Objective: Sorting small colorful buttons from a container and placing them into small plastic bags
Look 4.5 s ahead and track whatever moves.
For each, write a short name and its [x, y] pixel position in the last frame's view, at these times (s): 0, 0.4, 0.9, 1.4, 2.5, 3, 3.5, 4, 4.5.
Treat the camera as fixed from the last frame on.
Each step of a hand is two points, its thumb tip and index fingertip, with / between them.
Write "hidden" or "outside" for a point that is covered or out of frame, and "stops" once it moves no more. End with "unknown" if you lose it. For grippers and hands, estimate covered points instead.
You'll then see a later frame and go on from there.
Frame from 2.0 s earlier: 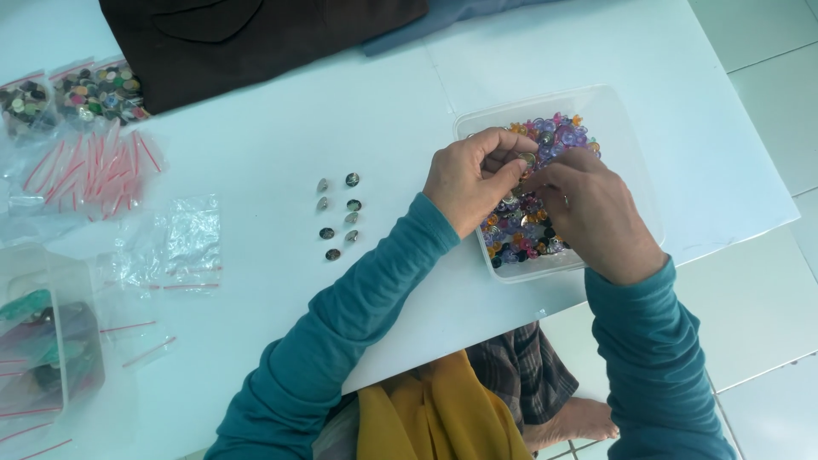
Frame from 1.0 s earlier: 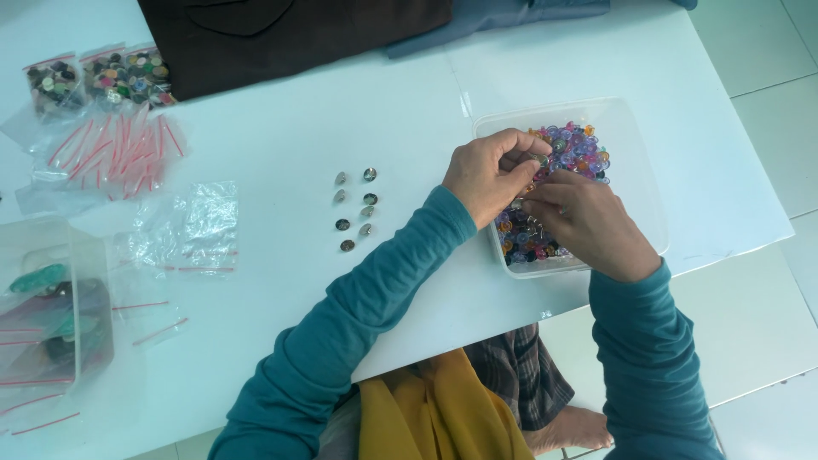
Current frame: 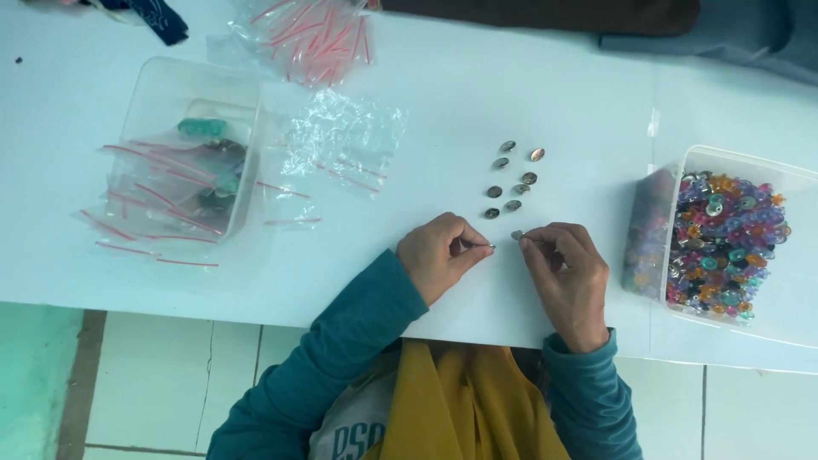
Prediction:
small clear zip bag with red seal: [368, 144] [368, 144] [368, 144] [368, 144] [516, 147] [500, 157] [510, 158] [498, 172] [489, 147]
round metallic button: [492, 248] [488, 235] [486, 228] [485, 222] stops
left hand: [487, 251]/[482, 243] [484, 236]/[477, 228] [405, 224]/[403, 213] [355, 241]/[356, 234] [511, 151]/[499, 148] [492, 157]/[479, 158] [503, 172]/[495, 153] [516, 204]/[524, 138] [500, 179]/[499, 110]
right hand: [529, 241]/[531, 238] [521, 240]/[524, 236] [473, 206]/[469, 200] [379, 193]/[385, 194] [537, 156]/[537, 143] [501, 182]/[518, 159] [501, 175]/[507, 175] [508, 179]/[504, 174] [551, 147]/[554, 136]

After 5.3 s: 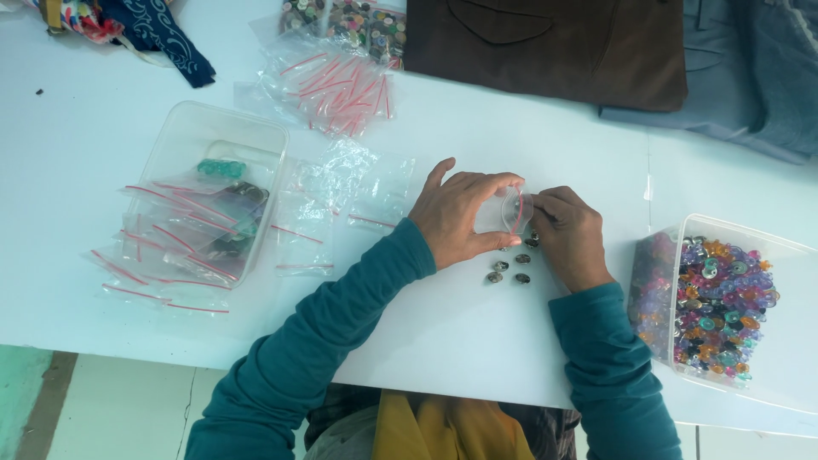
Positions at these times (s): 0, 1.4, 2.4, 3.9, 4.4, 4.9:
right hand: [530, 208]/[528, 201] [539, 227]/[531, 219] [515, 223]/[513, 214] [550, 222]/[550, 210] [506, 250]/[508, 234] [518, 239]/[516, 228]

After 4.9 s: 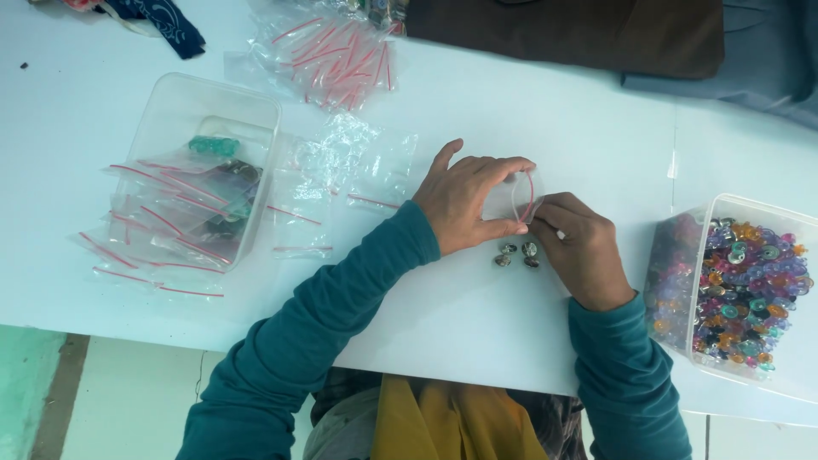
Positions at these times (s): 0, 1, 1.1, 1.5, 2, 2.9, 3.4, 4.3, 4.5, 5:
small clear zip bag with red seal: [514, 197] [513, 203] [513, 204] [509, 194] [510, 194] [522, 219] [523, 220] [502, 171] [506, 181] [512, 200]
round metallic button: [529, 249] [529, 249] [529, 249] [529, 249] [538, 240] [556, 222] hidden hidden hidden hidden
round metallic button: [502, 259] [502, 259] [502, 259] [502, 259] [502, 259] [502, 259] [502, 259] [524, 242] [530, 239] [540, 201]
left hand: [524, 232]/[528, 167] [526, 238]/[527, 173] [526, 238]/[527, 173] [523, 230]/[524, 167] [523, 231]/[525, 169] [528, 256]/[537, 192] [528, 256]/[539, 192] [519, 210]/[520, 137] [518, 223]/[522, 154] [533, 238]/[534, 170]
right hand: [529, 222]/[527, 210] [553, 208]/[551, 197] [547, 212]/[547, 200] [540, 253]/[540, 221] [528, 260]/[521, 252] [545, 233]/[559, 209] [547, 233]/[561, 210] [494, 269]/[486, 261] [537, 240]/[527, 233] [555, 200]/[548, 196]

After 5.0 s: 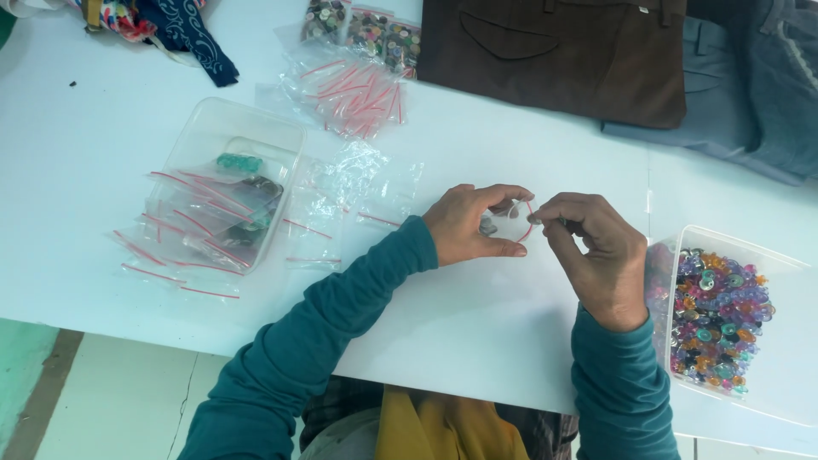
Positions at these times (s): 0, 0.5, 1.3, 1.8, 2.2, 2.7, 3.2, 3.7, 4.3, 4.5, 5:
small clear zip bag with red seal: [509, 221] [509, 222] [513, 203] [540, 201] [546, 206] [533, 202] [541, 197] [527, 205] [534, 196] [524, 190] [539, 195]
left hand: [527, 255]/[528, 197] [526, 258]/[527, 197] [515, 208]/[530, 188] [512, 235]/[522, 193] [523, 236]/[513, 221] [517, 211]/[509, 212] [519, 220]/[512, 210] [517, 213]/[509, 216] [524, 223]/[512, 216] [516, 207]/[507, 210] [526, 238]/[526, 207]
right hand: [547, 220]/[541, 216] [550, 213]/[551, 204] [507, 217]/[512, 215] [522, 214]/[528, 215] [529, 211]/[532, 205] [513, 216]/[518, 211] [522, 212]/[524, 211] [528, 207]/[525, 217] [535, 206]/[531, 211] [520, 217]/[520, 214] [521, 228]/[528, 221]

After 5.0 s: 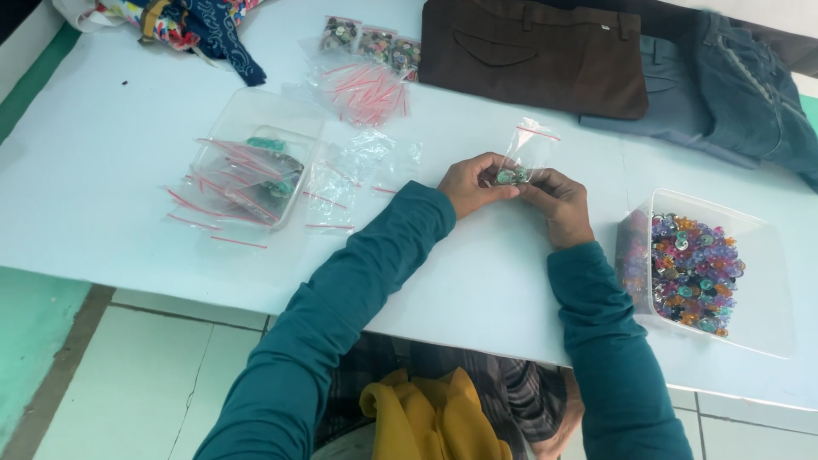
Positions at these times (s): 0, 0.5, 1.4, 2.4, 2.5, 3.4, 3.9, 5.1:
small clear zip bag with red seal: [525, 155] [535, 177] [530, 167] [520, 155] [526, 160] [538, 169] [537, 170] [531, 167]
left hand: [516, 193]/[515, 169] [509, 196]/[516, 169] [518, 182]/[514, 179] [508, 177]/[502, 176] [511, 178]/[509, 176] [521, 187]/[512, 183] stops
right hand: [511, 185]/[517, 180] [521, 187]/[522, 185] [524, 165]/[524, 162] [509, 179]/[511, 178] [509, 182]/[515, 184] [523, 174]/[526, 172] [535, 170]/[530, 175] [528, 173]/[525, 179]

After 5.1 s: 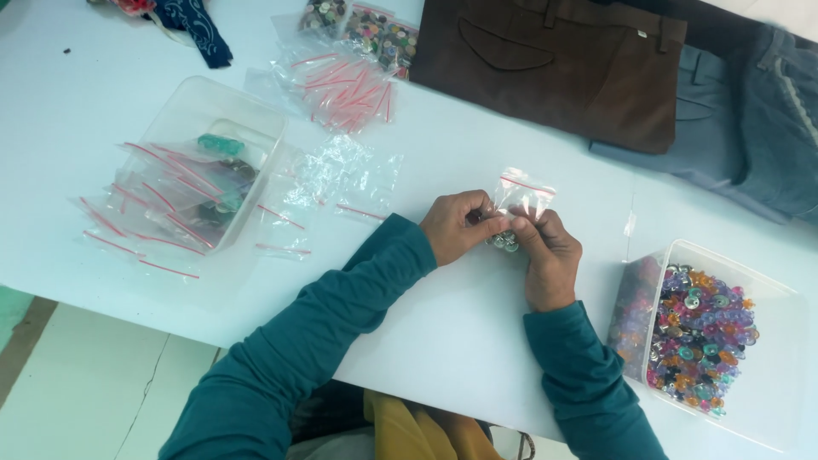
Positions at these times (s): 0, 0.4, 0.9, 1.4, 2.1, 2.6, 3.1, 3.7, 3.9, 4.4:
small clear zip bag with red seal: [519, 208] [536, 202] [528, 207] [523, 204] [517, 218] [524, 218] [529, 232] [530, 236] [522, 223] [519, 220]
left hand: [506, 225]/[493, 225] [503, 213]/[498, 213] [507, 217]/[502, 218] [510, 228]/[499, 223] [508, 226]/[501, 223] [505, 242]/[497, 236] [508, 252]/[495, 249] [514, 253]/[500, 248] [505, 234]/[496, 239] [507, 228]/[499, 235]
right hand: [515, 216]/[511, 221] [528, 215]/[528, 224] [513, 221]/[510, 227] [509, 228]/[513, 225] [507, 220]/[509, 217] [495, 229]/[499, 219] [519, 223]/[520, 220] [503, 228]/[510, 228] [515, 219]/[517, 220] [532, 213]/[530, 219]

